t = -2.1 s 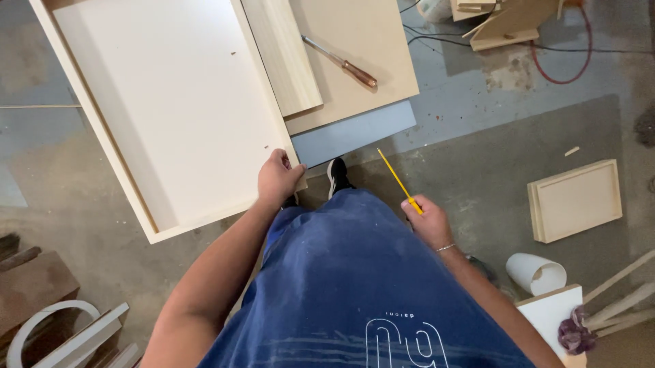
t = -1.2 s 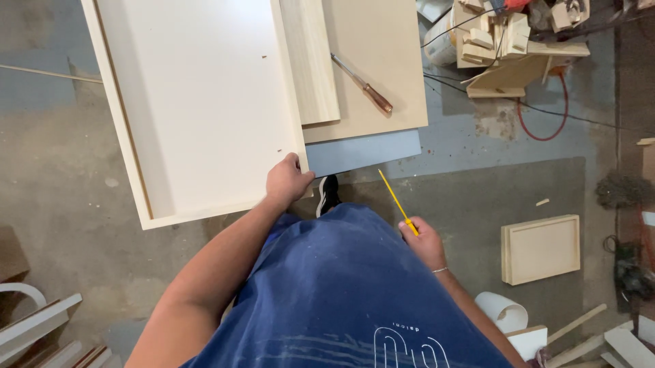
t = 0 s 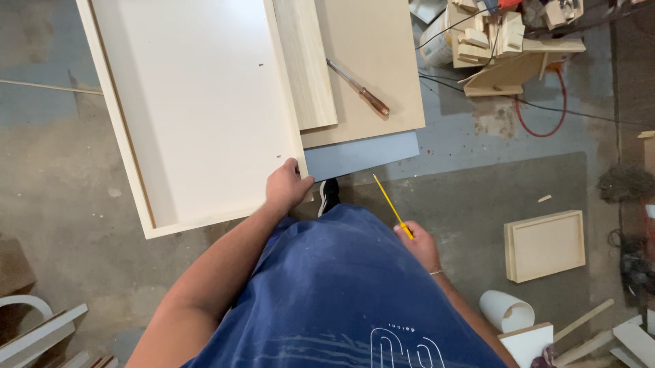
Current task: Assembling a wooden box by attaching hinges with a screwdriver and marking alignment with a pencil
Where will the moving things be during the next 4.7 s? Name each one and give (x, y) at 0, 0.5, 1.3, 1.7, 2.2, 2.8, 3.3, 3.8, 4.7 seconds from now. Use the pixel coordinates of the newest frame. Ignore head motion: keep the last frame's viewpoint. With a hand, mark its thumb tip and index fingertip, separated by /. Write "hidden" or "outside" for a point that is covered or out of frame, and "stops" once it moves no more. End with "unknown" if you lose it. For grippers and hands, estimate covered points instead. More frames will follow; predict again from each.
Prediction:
wooden box with hinged frame lid: (192, 107) (192, 105) (193, 97) (190, 109) (223, 117) (205, 101) (290, 98) (445, 34) (346, 72)
yellow screwdriver: (396, 212) (396, 211) (379, 237) (388, 244) (464, 198) (443, 127) (392, 111) (383, 114) outside
brown-handled screwdriver: (360, 90) (360, 90) (360, 90) (360, 90) (360, 90) (360, 90) (360, 90) (366, 83) outside
left hand: (311, 181)/(299, 178) (311, 178)/(298, 176) (302, 163)/(296, 179) (300, 160)/(297, 173) (235, 201)/(196, 221) (214, 217)/(211, 226) (295, 217)/(301, 217) (497, 147)/(495, 146) (456, 147)/(446, 153)
right hand: (396, 229)/(396, 229) (396, 231)/(396, 230) (380, 253)/(380, 251) (391, 256)/(389, 255) (467, 216)/(464, 220) (453, 145)/(445, 131) (408, 114)/(397, 106) (398, 104)/(391, 101) outside

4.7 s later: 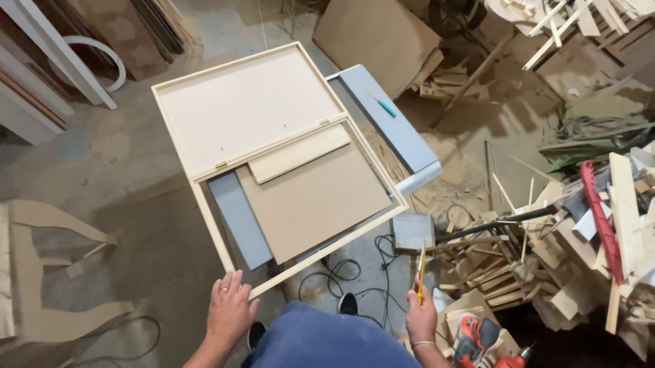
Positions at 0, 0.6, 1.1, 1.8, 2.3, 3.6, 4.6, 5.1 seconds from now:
yellow screwdriver: (422, 278) (340, 222) (315, 190) (346, 104) (339, 89) (334, 92) (327, 90) (329, 88)
brown-handled screwdriver: (418, 274) (328, 237) (305, 211) (316, 195) (306, 195) stops
left hand: (258, 299)/(248, 289) (314, 231)/(308, 210) (291, 218)/(285, 222) (309, 184)/(300, 182) (326, 132)/(323, 125) stops
right hand: (411, 290)/(414, 278) (357, 239)/(341, 235) (335, 200)/(330, 193) (356, 106)/(356, 101) (341, 80)/(345, 81) (332, 82)/(344, 81) (326, 81)/(330, 78) (331, 78)/(331, 77)

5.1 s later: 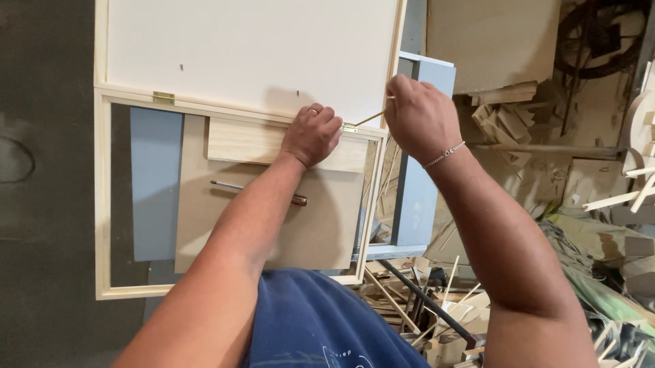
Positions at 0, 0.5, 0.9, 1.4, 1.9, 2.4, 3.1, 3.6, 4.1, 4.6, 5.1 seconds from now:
yellow screwdriver: (381, 113) (383, 116) (383, 115) (382, 118) (409, 152) (393, 208) (391, 217) (388, 187) (387, 135) (378, 128) (376, 127)
left hand: (339, 130)/(334, 127) (338, 130)/(334, 126) (338, 130)/(335, 127) (337, 130)/(335, 124) (348, 127)/(344, 125) (346, 121)/(343, 120) (346, 120)/(336, 121) (322, 114)/(316, 114) (333, 129)/(333, 123) stops
right hand: (396, 103)/(398, 101) (392, 100)/(406, 107) (396, 102)/(403, 100) (386, 106)/(401, 102) (424, 149)/(431, 151) (416, 209)/(415, 213) (410, 217)/(408, 222) (401, 199)/(404, 191) (403, 133)/(404, 138) (396, 118)/(398, 123) (389, 115)/(401, 129)

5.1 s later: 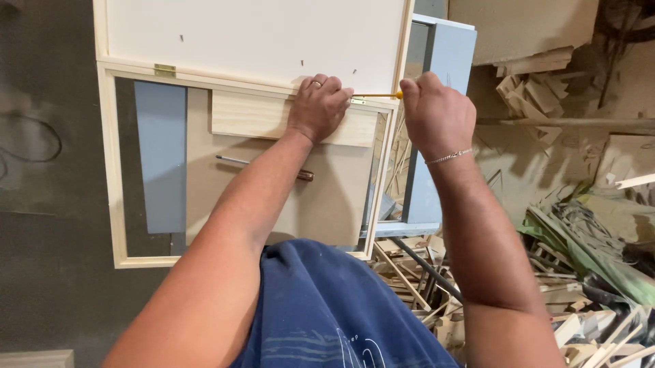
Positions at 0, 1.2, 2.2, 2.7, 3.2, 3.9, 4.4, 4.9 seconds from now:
yellow screwdriver: (391, 95) (395, 86) (374, 83) hidden hidden (382, 59) (378, 72) (381, 74)
left hand: (348, 104)/(345, 99) (353, 102)/(349, 98) (353, 103)/(350, 95) (387, 74)/(388, 82) (382, 72)/(384, 78) (382, 71)/(374, 75) (382, 71)/(370, 78) (388, 81)/(377, 83)
right hand: (405, 82)/(419, 97) (413, 86)/(422, 88) (389, 81)/(394, 75) (356, 36)/outside (355, 36)/(364, 5) (388, 57)/(395, 54) (387, 54)/(399, 57) (389, 61)/(398, 55)

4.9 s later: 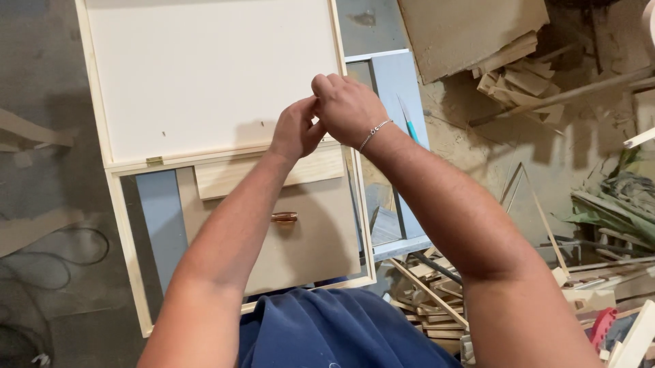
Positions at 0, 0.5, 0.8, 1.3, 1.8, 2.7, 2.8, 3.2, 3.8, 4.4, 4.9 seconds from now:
yellow screwdriver: (318, 114) (322, 126) (324, 126) (364, 129) (348, 192) (309, 218) (309, 217) (307, 217) (307, 217) (307, 217) (318, 218)
left hand: (328, 118)/(320, 123) (310, 136)/(314, 134) (310, 138)/(314, 138) (310, 138)/(310, 139) (313, 135)/(313, 135) (311, 134)/(307, 139) (310, 134)/(306, 138) (311, 139)/(310, 139) (311, 140)/(312, 137) (303, 130)/(297, 130) (320, 156)/(319, 138)
right hand: (318, 104)/(325, 96) (318, 104)/(330, 102) (326, 110)/(333, 103) (384, 126)/(382, 128) (378, 198)/(372, 197) (323, 233)/(323, 221) (323, 233)/(323, 221) (322, 233)/(323, 220) (321, 231)/(324, 219) (323, 228)/(327, 217) (359, 167)/(371, 154)

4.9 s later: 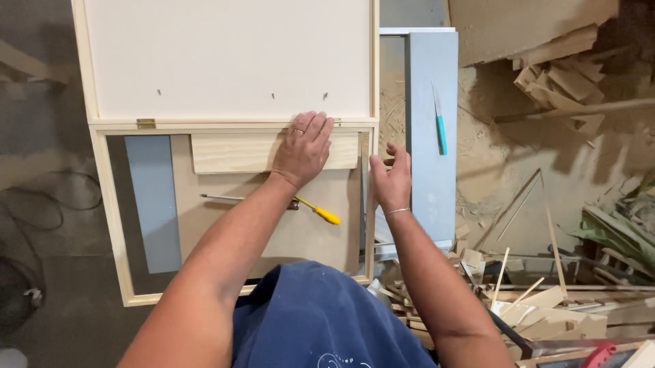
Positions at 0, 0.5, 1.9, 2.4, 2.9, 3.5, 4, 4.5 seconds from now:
right hand: (372, 160)/(388, 146) (374, 130)/(378, 119) (374, 133)/(379, 119) (374, 132)/(379, 119) (374, 132)/(380, 119) (375, 131)/(380, 118) (375, 131)/(380, 118) (367, 138)/(378, 119)

